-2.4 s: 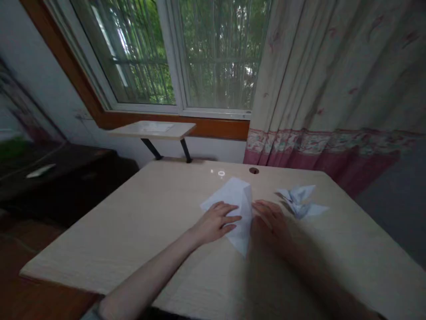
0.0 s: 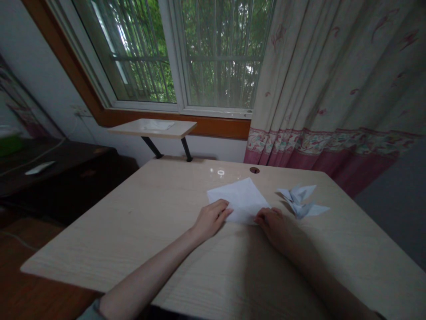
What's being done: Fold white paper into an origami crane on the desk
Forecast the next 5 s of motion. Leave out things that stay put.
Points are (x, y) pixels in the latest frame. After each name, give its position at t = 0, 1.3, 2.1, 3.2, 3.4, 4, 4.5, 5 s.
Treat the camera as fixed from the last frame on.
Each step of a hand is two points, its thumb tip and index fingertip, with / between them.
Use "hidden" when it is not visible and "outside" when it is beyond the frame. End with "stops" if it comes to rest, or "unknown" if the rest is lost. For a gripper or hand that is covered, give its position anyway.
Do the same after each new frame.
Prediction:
white origami paper sheet: (240, 202) (239, 202) (241, 202) (247, 210) stops
left hand: (231, 209)/(228, 217) (225, 205)/(230, 193) (230, 212)/(238, 208) (234, 220)/(239, 215) (235, 221)/(240, 217) (232, 218)/(237, 215) (229, 214)/(236, 212) (229, 213)/(235, 212)
right hand: (259, 216)/(258, 222) (258, 217)/(252, 214) (256, 221)/(249, 212) (252, 227)/(247, 219) (253, 225)/(246, 220) (250, 229)/(241, 221) stops

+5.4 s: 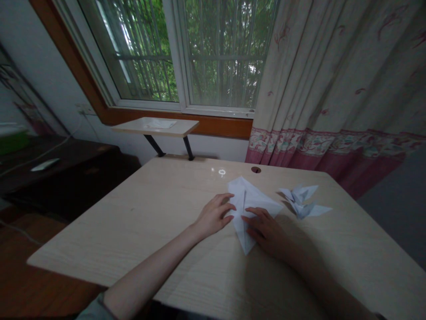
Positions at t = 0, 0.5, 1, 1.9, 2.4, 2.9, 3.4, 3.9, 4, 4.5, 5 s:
left hand: (232, 216)/(236, 211) (233, 218)/(236, 211) (235, 229)/(230, 222) (240, 252)/(227, 240) (243, 258)/(227, 240) (239, 219)/(237, 222) (234, 220)/(238, 220) (233, 220)/(240, 221) (233, 220)/(240, 220) (240, 227)/(242, 220) (240, 223)/(242, 217)
right hand: (251, 228)/(242, 220) (252, 229)/(240, 218) (251, 230)/(240, 217) (251, 230)/(240, 218) (251, 230)/(240, 218) (251, 230)/(239, 218) (254, 226)/(241, 219) (257, 220)/(249, 210) stops

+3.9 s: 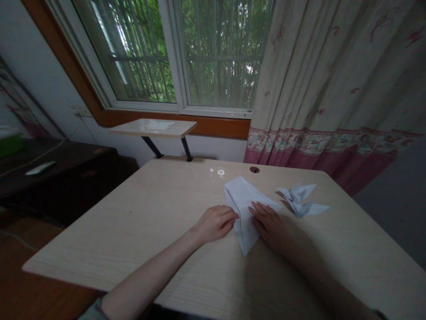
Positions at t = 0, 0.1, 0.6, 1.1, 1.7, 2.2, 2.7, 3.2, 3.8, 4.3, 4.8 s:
white origami paper sheet: (246, 207) (246, 207) (244, 206) (242, 206) (239, 203) (239, 203) (239, 201) (239, 197) stops
left hand: (232, 220)/(240, 221) (232, 221)/(240, 221) (240, 227)/(241, 220) (240, 223)/(241, 217) (235, 219)/(234, 208) (240, 239)/(234, 211) (238, 228)/(234, 220) (235, 214)/(236, 213) (231, 210)/(232, 209) (230, 210)/(231, 205) (229, 211)/(231, 203)
right hand: (257, 220)/(248, 210) (257, 220)/(248, 210) (258, 220)/(248, 210) (257, 219)/(248, 209) (255, 221)/(247, 214) (254, 224)/(245, 218) (254, 223)/(245, 220) (259, 217)/(255, 209) (260, 207)/(265, 199) (263, 219)/(256, 216) (253, 230)/(239, 221)

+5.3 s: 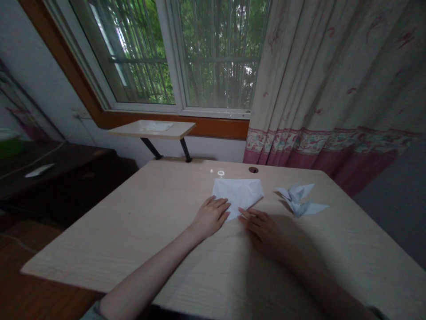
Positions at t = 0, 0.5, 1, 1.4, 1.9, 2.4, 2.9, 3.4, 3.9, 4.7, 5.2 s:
left hand: (228, 212)/(231, 206) (232, 213)/(231, 211) (232, 216)/(232, 216) (230, 216)/(233, 213) (229, 217)/(237, 213) (227, 217)/(237, 213) (228, 222)/(237, 219) stops
right hand: (252, 229)/(238, 220) (252, 225)/(240, 214) (252, 225)/(240, 216) (251, 225)/(240, 215) (251, 225)/(240, 215) (251, 224)/(241, 217) (255, 220)/(250, 222) (255, 217)/(255, 221) (256, 216)/(256, 222) (252, 223)/(251, 229) (244, 231)/(242, 234)

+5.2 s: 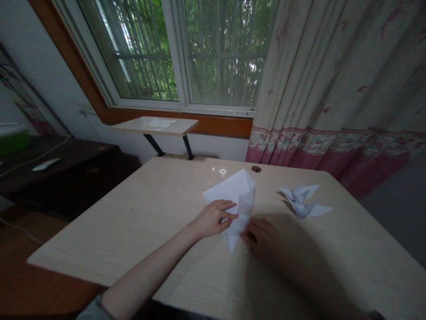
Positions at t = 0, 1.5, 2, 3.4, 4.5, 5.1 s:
right hand: (246, 231)/(244, 233) (249, 229)/(247, 235) (257, 218)/(254, 224) (258, 218)/(248, 208) (254, 230)/(241, 230) (257, 219)/(251, 219)

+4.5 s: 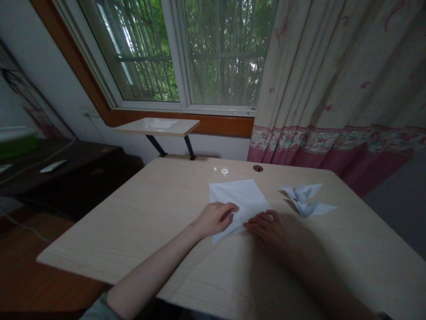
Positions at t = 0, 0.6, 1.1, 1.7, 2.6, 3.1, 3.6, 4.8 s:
white origami paper sheet: (241, 205) (241, 199) (240, 196) (238, 198) (239, 198) (239, 197) (240, 198) (251, 204)
left hand: (231, 215)/(237, 211) (235, 223)/(240, 216) (235, 211)/(234, 210) (228, 200)/(227, 189) (237, 217)/(241, 210) (236, 215)/(240, 212) (233, 212)/(239, 209) (233, 211)/(238, 207)
right hand: (256, 229)/(244, 229) (260, 218)/(253, 218) (260, 217)/(254, 218) (262, 213)/(256, 211) (262, 217)/(253, 207) (260, 219)/(250, 210) (257, 222)/(248, 212) (255, 226)/(247, 222)

